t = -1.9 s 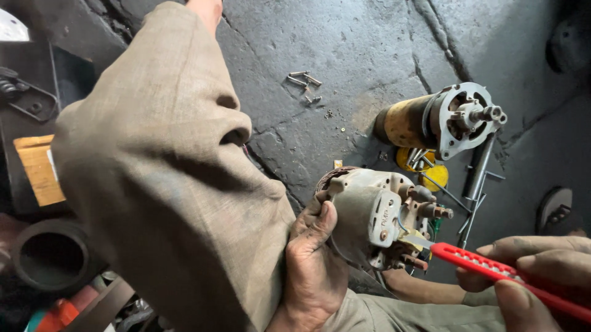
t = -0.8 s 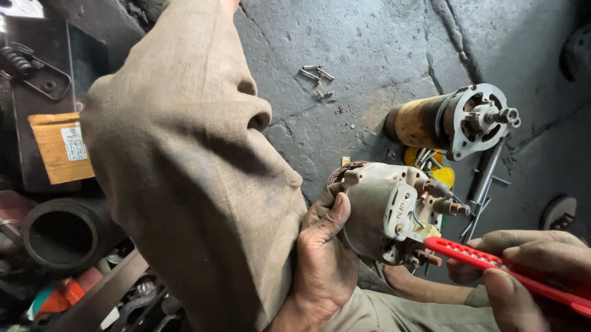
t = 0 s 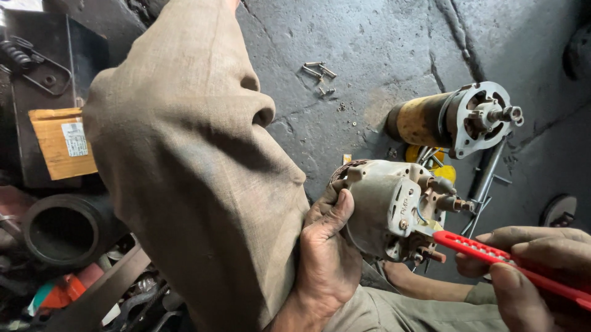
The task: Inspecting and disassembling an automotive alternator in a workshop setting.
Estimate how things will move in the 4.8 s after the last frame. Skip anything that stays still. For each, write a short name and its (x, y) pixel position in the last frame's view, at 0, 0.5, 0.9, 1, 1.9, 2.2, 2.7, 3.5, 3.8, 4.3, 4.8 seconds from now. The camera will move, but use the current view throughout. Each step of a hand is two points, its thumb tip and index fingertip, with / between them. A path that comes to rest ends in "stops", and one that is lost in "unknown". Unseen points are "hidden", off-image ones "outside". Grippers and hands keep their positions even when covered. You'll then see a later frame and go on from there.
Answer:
grey alternator housing: (391, 209) (391, 210) (392, 209) (392, 208) (382, 202) (365, 194) (332, 185) (332, 186) (332, 189) (327, 187) (337, 181)
red utility knife: (505, 261) (505, 260) (506, 260) (506, 258) (440, 200) (413, 186) (408, 182) (400, 176) stops
left hand: (345, 193)/(361, 175) (346, 192)/(361, 173) (345, 193)/(358, 176) (344, 192)/(358, 178) (326, 187)/(346, 179) (314, 184)/(329, 172) (279, 175)/(296, 162) (280, 177)/(293, 170) (283, 181)/(294, 174) (278, 181)/(290, 170) (290, 175)/(302, 165)
right hand: (491, 257)/(481, 258) (515, 250)/(488, 239) (515, 242)/(485, 254) (520, 245)/(488, 252) (419, 209)/(422, 206) (402, 189)/(410, 191) (393, 166)/(398, 167) (357, 131)/(359, 128) (348, 125)/(349, 123) (348, 125)/(349, 125) (377, 119)/(378, 112)

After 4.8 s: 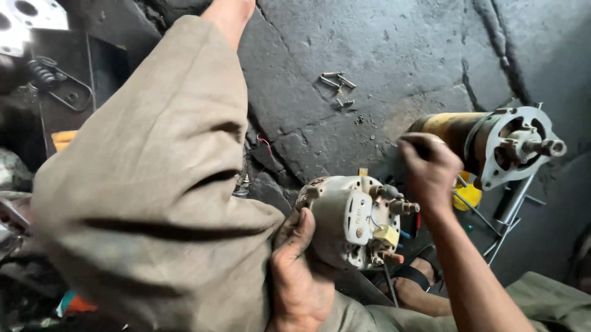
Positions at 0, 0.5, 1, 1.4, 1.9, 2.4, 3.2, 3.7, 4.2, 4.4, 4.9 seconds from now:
grey alternator housing: (353, 221) (364, 252) (374, 263) (380, 267) (380, 269) (385, 272) (493, 327) (502, 323) (501, 325) (508, 330) (510, 329)
left hand: (303, 213)/(317, 201) (323, 234)/(340, 228) (339, 241)/(354, 241) (345, 242)/(355, 247) (347, 243)/(348, 251) (347, 247)/(346, 257) (446, 286)/(452, 272) (467, 289)/(477, 291) (482, 307)/(476, 303) (486, 309)/(486, 304) outside/(494, 309)
right hand: (404, 143)/(406, 135) (390, 288)/(399, 272) (404, 295)/(408, 282) (412, 297)/(417, 282) (409, 299)/(417, 283) (411, 302)/(421, 291) outside outside outside outside outside

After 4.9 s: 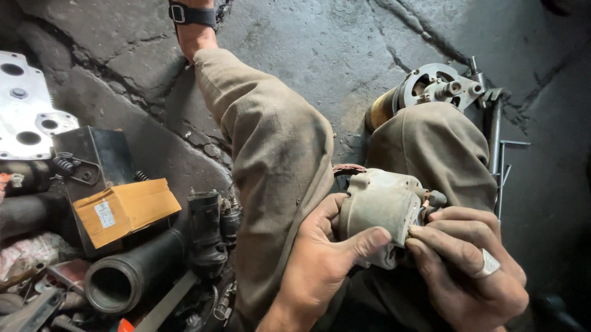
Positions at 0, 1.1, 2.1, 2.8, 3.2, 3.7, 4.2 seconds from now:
left hand: (385, 231)/(377, 207) (386, 232)/(376, 208) (362, 207)/(383, 215) (362, 225)/(375, 229) (366, 222)/(381, 227) (370, 227)/(380, 232) (353, 245)/(364, 243)
right hand: (406, 239)/(423, 225) (404, 242)/(417, 226) (399, 252)/(415, 242) (396, 260)/(417, 253) (397, 260)/(417, 254) (392, 259)/(413, 255) (396, 262)/(417, 257)

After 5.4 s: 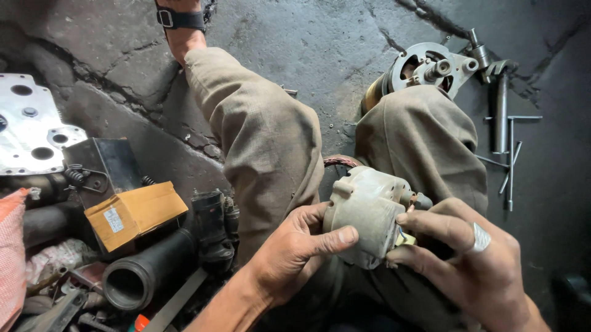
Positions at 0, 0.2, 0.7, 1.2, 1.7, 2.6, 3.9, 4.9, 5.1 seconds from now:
left hand: (350, 232)/(367, 221) (350, 232)/(366, 218) (351, 230)/(369, 219) (352, 230)/(369, 219) (352, 230)/(368, 218) (352, 227)/(369, 218) (357, 233)/(366, 217) (371, 224)/(381, 216) (367, 219)/(379, 214)
right hand: (389, 256)/(407, 216) (389, 259)/(410, 219) (389, 253)/(417, 212) (382, 251)/(400, 241) (388, 254)/(401, 245) (393, 257)/(399, 243) (387, 254)/(396, 233) (519, 233)/(497, 247) (435, 258)/(441, 243)

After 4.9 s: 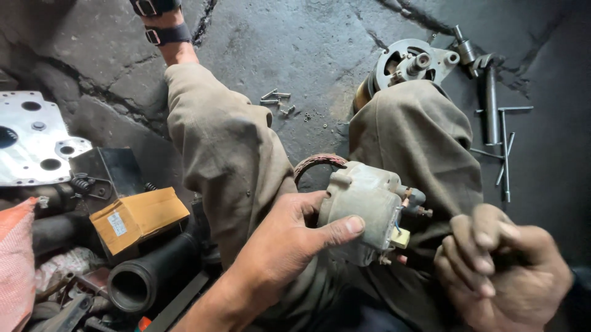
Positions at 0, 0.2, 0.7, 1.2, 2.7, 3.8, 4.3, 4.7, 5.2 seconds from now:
grey alternator housing: (364, 211) (364, 211) (361, 210) (361, 210) (368, 216) (366, 222) (340, 221) (336, 221) (333, 221)
small metal nut: hidden hidden hidden hidden hidden hidden (529, 225) (451, 251) (424, 226)
left hand: (358, 225)/(370, 216) (353, 219)/(367, 213) (346, 192)/(363, 202) (347, 193)/(365, 202) (355, 200)/(373, 209) (345, 219)/(367, 218) (304, 207)/(335, 210) (301, 198)/(334, 199) (303, 199)/(333, 201)
right hand: (513, 227)/(490, 243) (426, 257)/(432, 241) (394, 249)/(395, 222) (395, 252)/(373, 229) (411, 253)/(398, 241) (503, 221)/(500, 234) outside/(534, 205) (471, 253)/(439, 218) (443, 222)/(431, 217)

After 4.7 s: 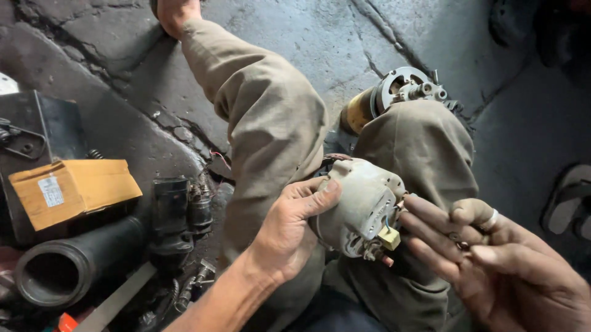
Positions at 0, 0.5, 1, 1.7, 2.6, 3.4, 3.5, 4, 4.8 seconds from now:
grey alternator housing: (360, 207) (357, 208) (358, 206) (354, 205) (349, 215) (353, 212) stops
small metal nut: (463, 245) (429, 225) hidden hidden hidden hidden hidden hidden hidden
left hand: (331, 180)/(358, 187) (331, 181)/(357, 190) (330, 182)/(354, 191) (327, 176)/(350, 187) (333, 190)/(358, 200) (339, 183)/(359, 201) (340, 184)/(359, 201) (338, 184)/(357, 203) (347, 189)/(361, 204)
right hand: (483, 247)/(452, 217) (447, 223)/(438, 217) (409, 234)/(415, 230) (433, 216)/(460, 208) (384, 212)/(395, 189) (380, 271)/(393, 243) (385, 256)/(390, 238) (372, 255)/(381, 237) (383, 239)/(386, 233)

